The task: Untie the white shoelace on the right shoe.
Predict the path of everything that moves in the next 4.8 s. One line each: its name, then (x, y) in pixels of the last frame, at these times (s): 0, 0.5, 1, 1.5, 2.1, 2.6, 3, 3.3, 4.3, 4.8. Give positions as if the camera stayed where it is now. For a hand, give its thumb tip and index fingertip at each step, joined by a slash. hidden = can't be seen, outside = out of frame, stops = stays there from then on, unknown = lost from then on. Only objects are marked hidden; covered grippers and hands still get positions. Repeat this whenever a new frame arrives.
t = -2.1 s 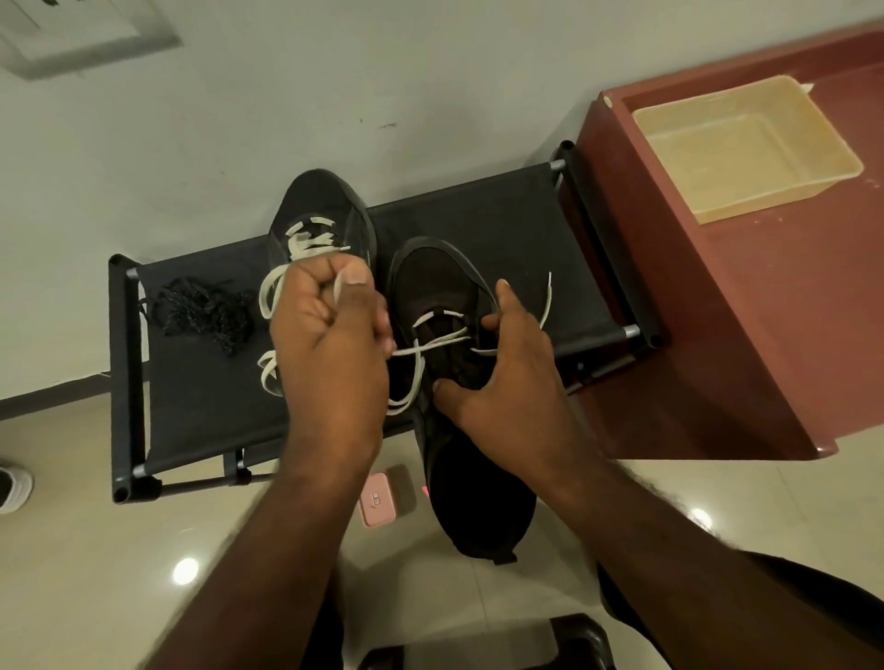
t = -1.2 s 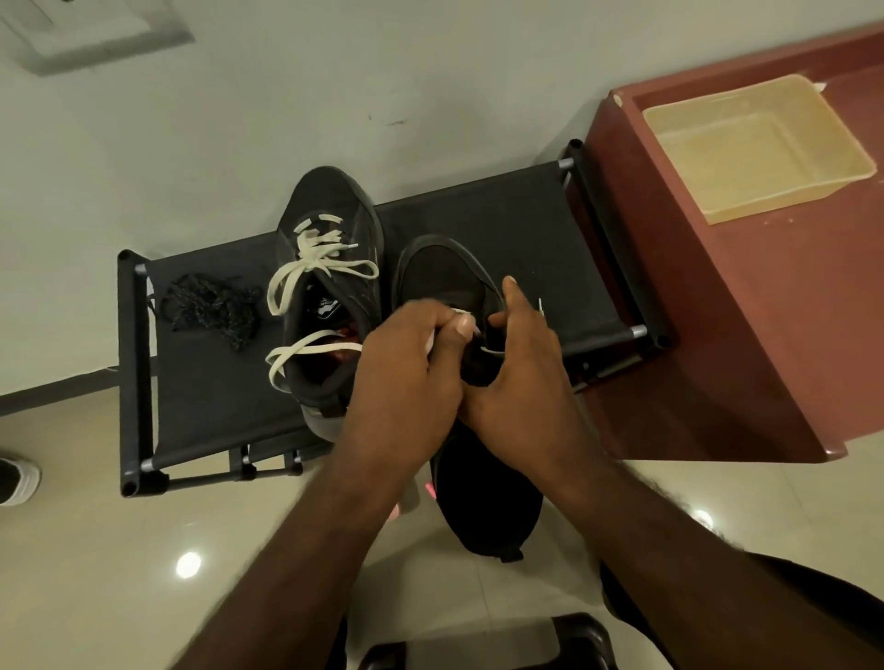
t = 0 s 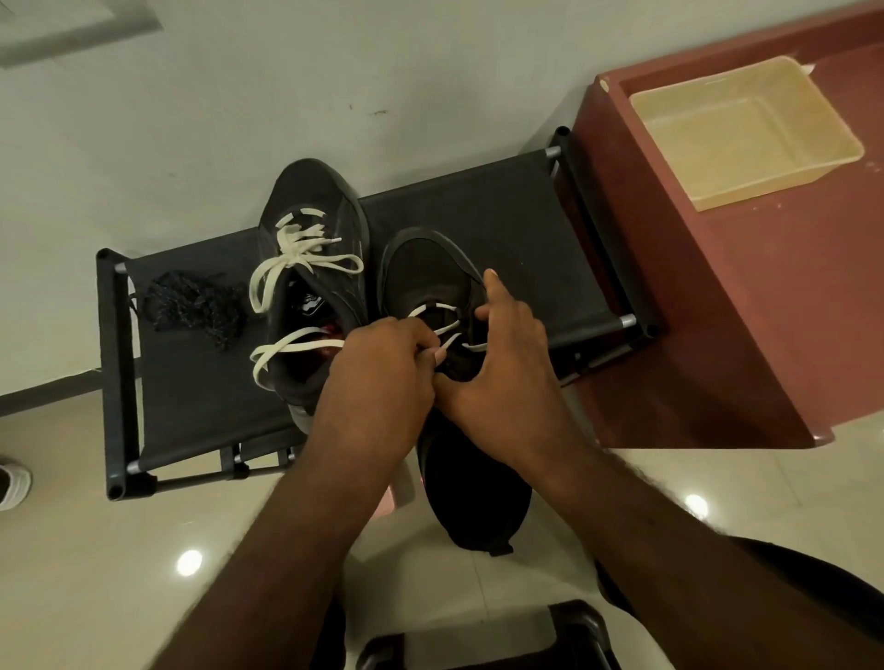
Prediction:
black sneaker: (453, 401) (453, 395) (459, 388) (458, 388) (458, 390) (455, 389) stops
white shoelace: (445, 332) (440, 310) (414, 303) (404, 342) (419, 333) (416, 339) (428, 327) (422, 333) (440, 319) (427, 325)
left hand: (433, 335)/(442, 340) (416, 284)/(441, 310) (287, 140)/(319, 156) (305, 186)/(309, 167) (463, 413)/(445, 369) (439, 423)/(435, 364) (451, 412)/(434, 346) (445, 410)/(433, 354) (455, 410)/(436, 354) (458, 412)/(440, 363)
right hand: (420, 361)/(491, 262) (419, 369)/(493, 262) (425, 367)/(496, 262) (431, 362)/(489, 263) (442, 329)/(456, 285) (434, 339)/(427, 327) (467, 286)/(470, 267) (434, 327)/(425, 311) (508, 265)/(502, 269) (437, 341)/(419, 319)

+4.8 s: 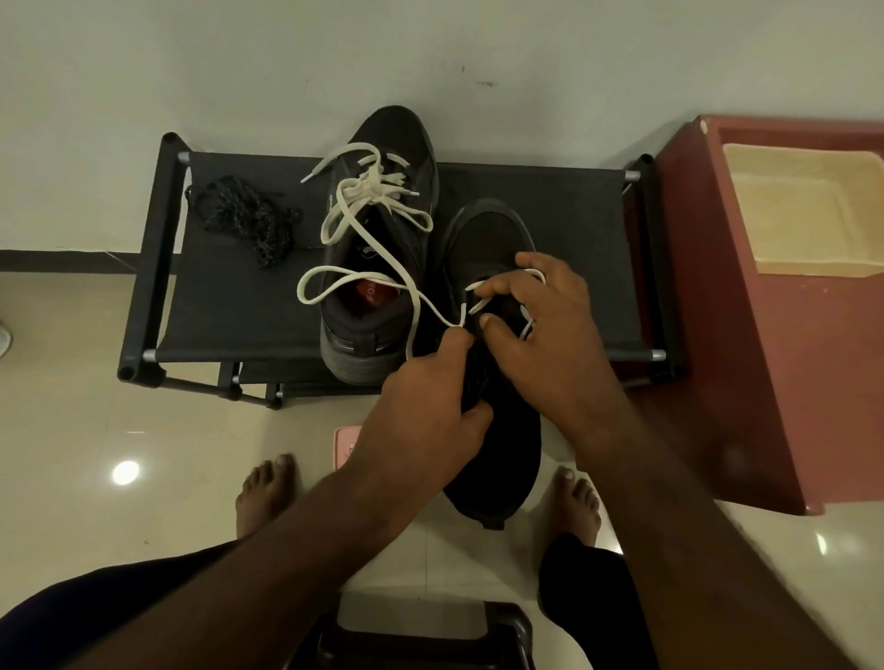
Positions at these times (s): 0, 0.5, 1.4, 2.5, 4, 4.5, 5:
white shoelace: (479, 300) (495, 294) (503, 308) (517, 298) (523, 301) (522, 296) (519, 289)
left hand: (486, 391)/(481, 339) (486, 381)/(480, 321) (487, 382)/(477, 315) (485, 382)/(475, 316) (512, 266)/(510, 268) (521, 266)/(544, 253) (515, 269)/(549, 247)
right hand: (484, 318)/(473, 291) (588, 267)/(589, 262) (606, 260)/(606, 253) (584, 262)/(592, 250) (486, 378)/(541, 281) stops

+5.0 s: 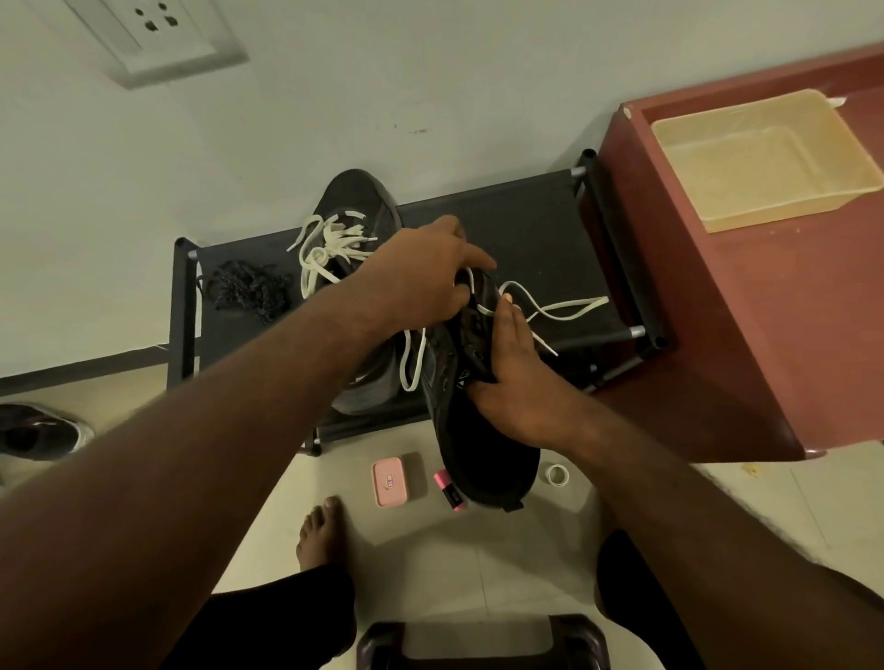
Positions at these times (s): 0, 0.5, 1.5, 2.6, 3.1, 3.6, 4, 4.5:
white shoelace: (478, 298) (473, 291) (468, 286) (467, 289) (465, 286) (469, 277) (444, 273) (453, 281)
left hand: (468, 282)/(497, 256) (461, 284)/(499, 249) (444, 262)/(488, 241) (451, 273)/(492, 263) (451, 265)/(491, 243) (458, 265)/(495, 245) (434, 181)/(433, 145) (456, 260)/(470, 258)
right hand: (466, 389)/(500, 293) (465, 388)/(499, 291) (465, 387)/(499, 292) (464, 380)/(514, 282) stops

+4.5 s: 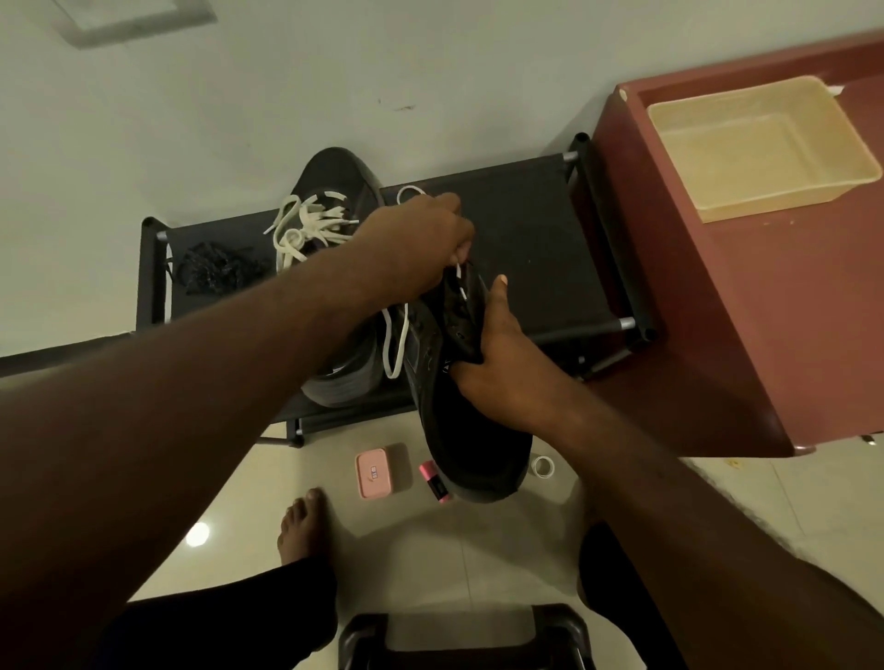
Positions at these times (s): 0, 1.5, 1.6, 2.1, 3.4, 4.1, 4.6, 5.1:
black sneaker: (457, 359) (439, 366) stops
white shoelace: (439, 269) (412, 311) (416, 301) (406, 300) (420, 282) (419, 288) (423, 277) (429, 271)
left hand: (443, 246)/(457, 245) (427, 381)/(424, 333) (430, 382)/(416, 334) (445, 390)/(416, 312) (458, 391)/(423, 323) (448, 391)/(419, 316) stops
right hand: (445, 366)/(504, 270) (421, 300)/(417, 294) (428, 288)/(422, 287) (426, 308)/(400, 285) (433, 291)/(410, 258) (433, 306)/(406, 280) (470, 242)/(461, 221) (462, 226)/(457, 220)

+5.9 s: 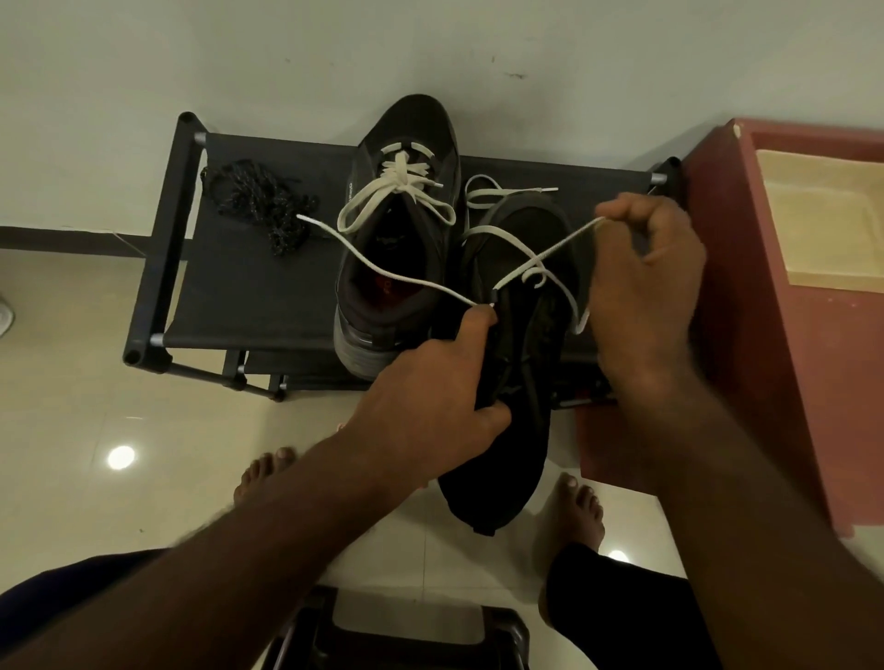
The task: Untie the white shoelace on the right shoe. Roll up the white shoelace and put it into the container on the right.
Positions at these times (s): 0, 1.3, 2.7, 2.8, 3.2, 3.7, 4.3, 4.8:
black sneaker: (507, 362) (508, 363) (509, 365) (509, 365) (512, 362) (509, 362) (508, 359) (491, 324)
white shoelace: (525, 263) (512, 273) (494, 241) (484, 243) (477, 261) (472, 266) (553, 255) (630, 307)
right hand: (605, 224)/(608, 200) (516, 279)/(511, 270) (390, 289)/(381, 206) (400, 281)/(396, 206) (517, 300)/(514, 264) (498, 259)/(506, 240) (716, 191)/(704, 210) (663, 324)/(651, 347)

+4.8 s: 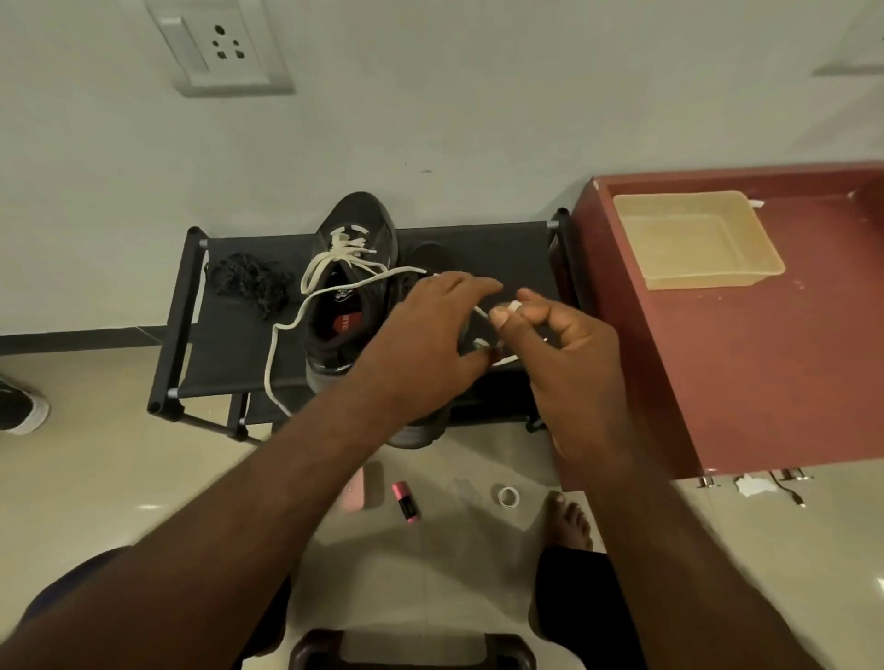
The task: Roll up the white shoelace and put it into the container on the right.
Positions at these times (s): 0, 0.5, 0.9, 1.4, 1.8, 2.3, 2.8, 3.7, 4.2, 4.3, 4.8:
white shoelace: (481, 311) (446, 264) (467, 295) (443, 270) (432, 276) (442, 304) (449, 303) (464, 321) (479, 272) (484, 275) (450, 287)
left hand: (492, 342)/(497, 290) (375, 219)/(376, 168) (431, 260)/(453, 246) (464, 306)/(485, 298) (463, 312)/(474, 306) (442, 303)/(452, 294) (456, 309)/(449, 313) (459, 322)/(457, 319) (463, 322)/(446, 265) (470, 327)/(458, 270) (477, 357)/(466, 292)
right hand: (494, 316)/(493, 333) (534, 313)/(531, 339) (517, 347)/(507, 370) (482, 299)/(452, 318) (538, 257)/(513, 241) (470, 328)/(457, 346) (462, 296)/(464, 341) (499, 328)/(493, 349) (558, 263)/(538, 253) (580, 273)/(569, 259) (519, 326)/(513, 332)

